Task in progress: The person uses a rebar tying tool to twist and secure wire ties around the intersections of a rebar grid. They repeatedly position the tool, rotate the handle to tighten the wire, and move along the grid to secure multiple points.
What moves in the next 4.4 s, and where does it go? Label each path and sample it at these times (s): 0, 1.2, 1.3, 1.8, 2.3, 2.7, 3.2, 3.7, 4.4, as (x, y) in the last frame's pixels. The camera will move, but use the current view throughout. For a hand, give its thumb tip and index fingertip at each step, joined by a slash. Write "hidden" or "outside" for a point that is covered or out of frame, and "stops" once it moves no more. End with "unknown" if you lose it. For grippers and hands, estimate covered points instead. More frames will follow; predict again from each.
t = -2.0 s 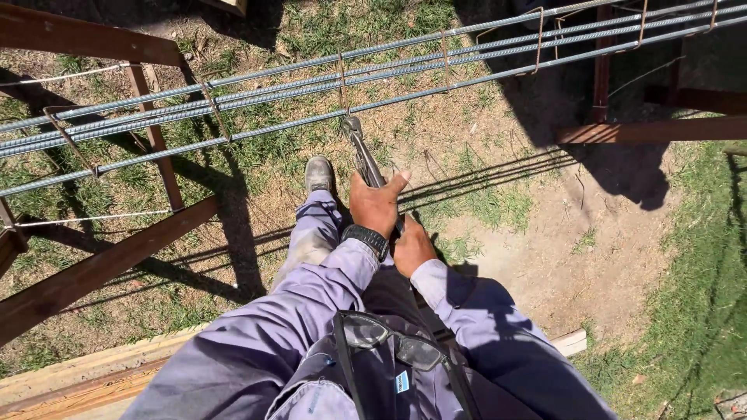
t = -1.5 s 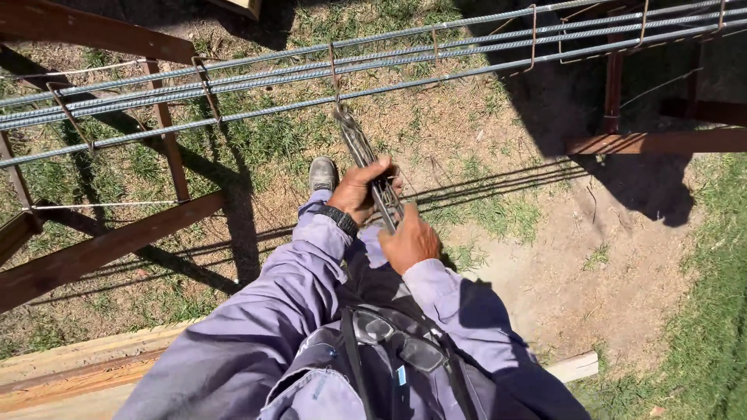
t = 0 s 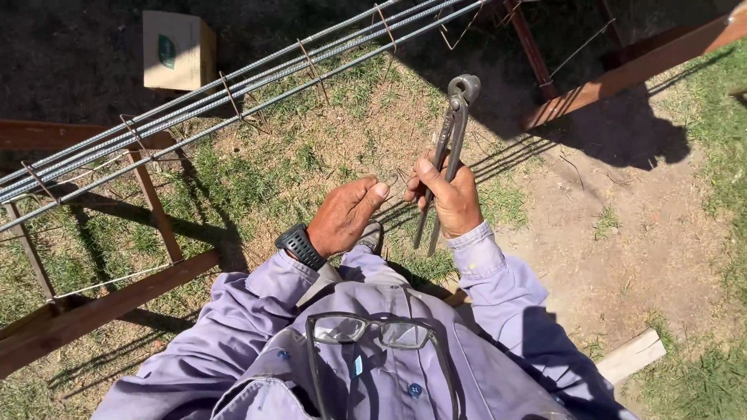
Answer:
long steel tying pincers: (447, 154) (436, 217) (430, 221) (417, 201) (402, 165) (379, 179) (382, 185) (391, 113) (424, 16)
thin tie wire: (396, 180) hidden hidden (298, 240) (268, 274) (274, 251) (270, 244) (295, 196) (366, 156)
left hand: (383, 186)/(372, 207) (327, 312)/(327, 298) (312, 333)/(312, 316) (287, 234)/(282, 253) (259, 268)/(241, 297) (253, 258)/(261, 276) (252, 246)/(259, 260) (286, 199)/(289, 222) (373, 125)/(376, 154)
right hand: (421, 159)/(418, 169) (417, 200)/(416, 204) (413, 201)/(410, 203) (394, 183)/(393, 190) (370, 151)/(372, 163) (351, 162)/(344, 169) (372, 156)/(352, 178) (346, 121)/(356, 115) (395, 28)/(398, 34)

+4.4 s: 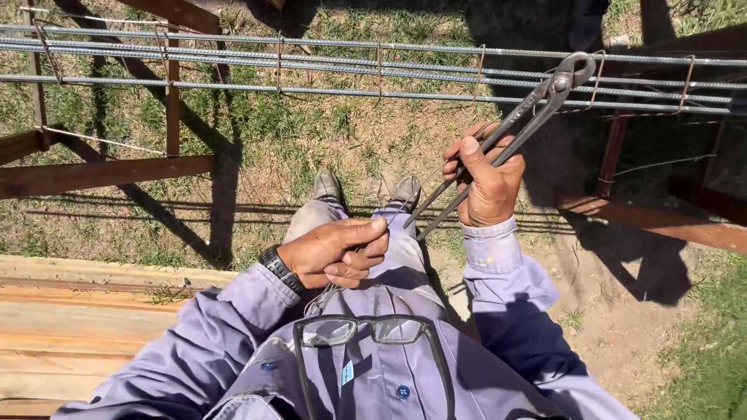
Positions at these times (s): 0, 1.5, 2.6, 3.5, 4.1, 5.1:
long steel tying pincers: (504, 140) (535, 134) (426, 102) (408, 101) (416, 100) (420, 99)
thin tie wire: (362, 247) (319, 151) (341, 160) (352, 141) (359, 120) (388, 101)
left hand: (386, 220)/(373, 249) (321, 94)/(318, 98) (337, 160)/(340, 160) (347, 142)/(353, 136) (359, 129)/(363, 121) (386, 100)/(390, 103)
right hand: (467, 136)/(469, 135) (528, 109)/(521, 116) (399, 98)/(409, 90) (389, 94)/(390, 89) (388, 84)/(399, 87) (392, 86)/(402, 90)

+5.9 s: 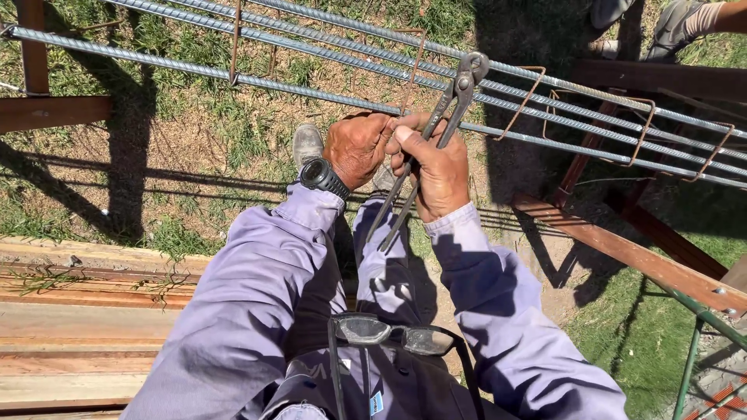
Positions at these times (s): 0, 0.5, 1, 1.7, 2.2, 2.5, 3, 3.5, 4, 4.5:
long steel tying pincers: (432, 140) (410, 135) (442, 135) (440, 136) (442, 140) (445, 141) (453, 137) (446, 143) (432, 141) (421, 136)
thin tie wire: (391, 124) (390, 124) (399, 123) (402, 121) (406, 124) (411, 128) (409, 131) (413, 130) (397, 135) (367, 228)
left hand: (396, 121)/(385, 133) (394, 126)/(381, 130) (401, 125)/(383, 125) (399, 125)/(381, 128) (401, 130)/(380, 136) (407, 133)/(381, 139) (407, 136)/(379, 149) (407, 134)/(382, 144) (396, 141)/(385, 147) (386, 155)/(377, 127)
right hand: (398, 127)/(402, 123) (402, 135)/(416, 136) (429, 138)/(447, 121) (419, 119)/(411, 114) (424, 117)/(419, 113) (427, 121)/(418, 111) (427, 110)/(423, 108) (418, 113)/(415, 114) (397, 130)/(408, 121) (387, 121)/(401, 122)

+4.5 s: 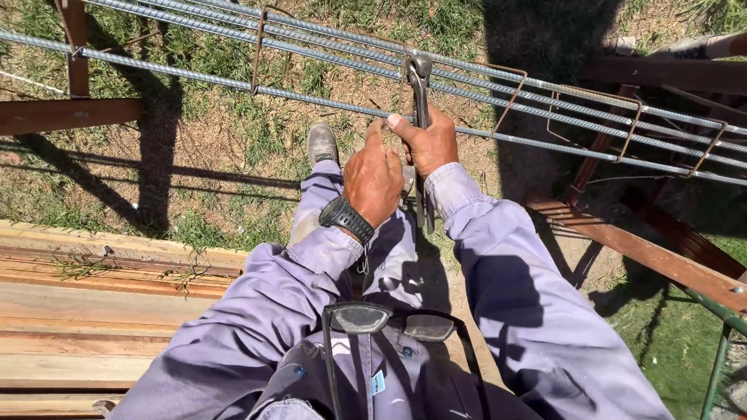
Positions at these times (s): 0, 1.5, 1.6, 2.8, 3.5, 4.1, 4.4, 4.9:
long steel tying pincers: (421, 131) (451, 163) (466, 185) (399, 207) (392, 220) (384, 209) (383, 198) (387, 198)
thin tie wire: (369, 216) (356, 206) (356, 209) (353, 211) hidden hidden hidden hidden
left hand: (387, 148)/(379, 123) (390, 149)/(397, 131) (388, 148)/(396, 131) (384, 145)/(390, 132) (425, 160)/(407, 172) (414, 102)/(400, 106) (416, 88)/(396, 128) (404, 114)/(392, 123)
right hand: (389, 117)/(403, 118) (428, 152)/(429, 143) (437, 190)/(434, 178) (400, 225)/(396, 203) (370, 266)/(374, 252) (348, 264)/(361, 266) (357, 253)/(368, 258) (367, 251)/(373, 254)

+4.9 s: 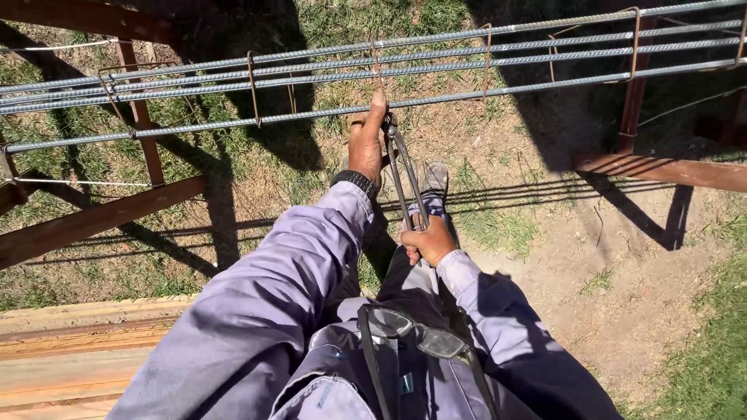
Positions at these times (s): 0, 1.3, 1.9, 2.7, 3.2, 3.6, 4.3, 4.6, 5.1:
long steel tying pincers: (405, 184) (402, 181) (428, 191) (697, 234) (645, 216) (616, 241) (547, 294) (535, 249) (540, 238)
thin tie wire: hidden hidden hidden (531, 216) (552, 245) (570, 271) (467, 312) (488, 292) (478, 250)
left hand: (384, 97)/(385, 113) (425, 177)/(411, 177) (451, 158)/(448, 168) (545, 202)/(531, 209) (579, 246)/(555, 256) (584, 296)/(541, 296) (457, 330)/(460, 347) (460, 403)/(479, 384) (451, 320)/(470, 295)
right hand: (400, 239)/(406, 240) (406, 253)/(410, 251) (440, 255)/(459, 238) (618, 276)/(637, 264) (624, 207)/(613, 209) (585, 232)/(571, 236) (510, 274)/(515, 270) (523, 191)/(517, 220) (512, 174)/(524, 183)

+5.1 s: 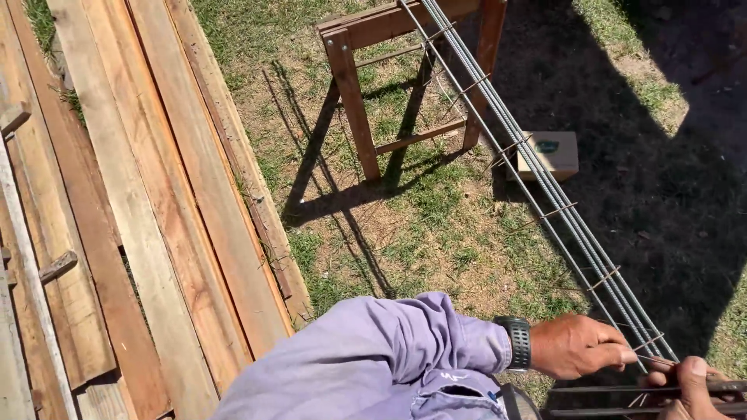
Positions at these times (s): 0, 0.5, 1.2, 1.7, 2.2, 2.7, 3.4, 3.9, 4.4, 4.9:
long steel tying pincers: (659, 400) (659, 393) (695, 407) (654, 387) (640, 390) (653, 378) (640, 364) (667, 419) outside outside
thin tie wire: (648, 359) (627, 354) (585, 356) (610, 359) (590, 346) (601, 346) (562, 350) (596, 380) (605, 410) (582, 401)
left hand: (631, 356)/(622, 369) (616, 357)/(606, 369) (602, 353)/(591, 366) (605, 361)/(604, 361) (578, 348)/(582, 342) (603, 347)/(581, 356) (565, 348)/(537, 355) (587, 376)/(574, 386) (571, 386)/(561, 397) (553, 379)/(542, 383)
right hand: (699, 353)/(689, 366) (682, 343)/(669, 363) (687, 363)/(667, 365) (632, 354)/(630, 356) (629, 352)/(623, 349) (625, 348)/(630, 349) (599, 337)/(608, 340) (667, 384)/(667, 384) outside outside

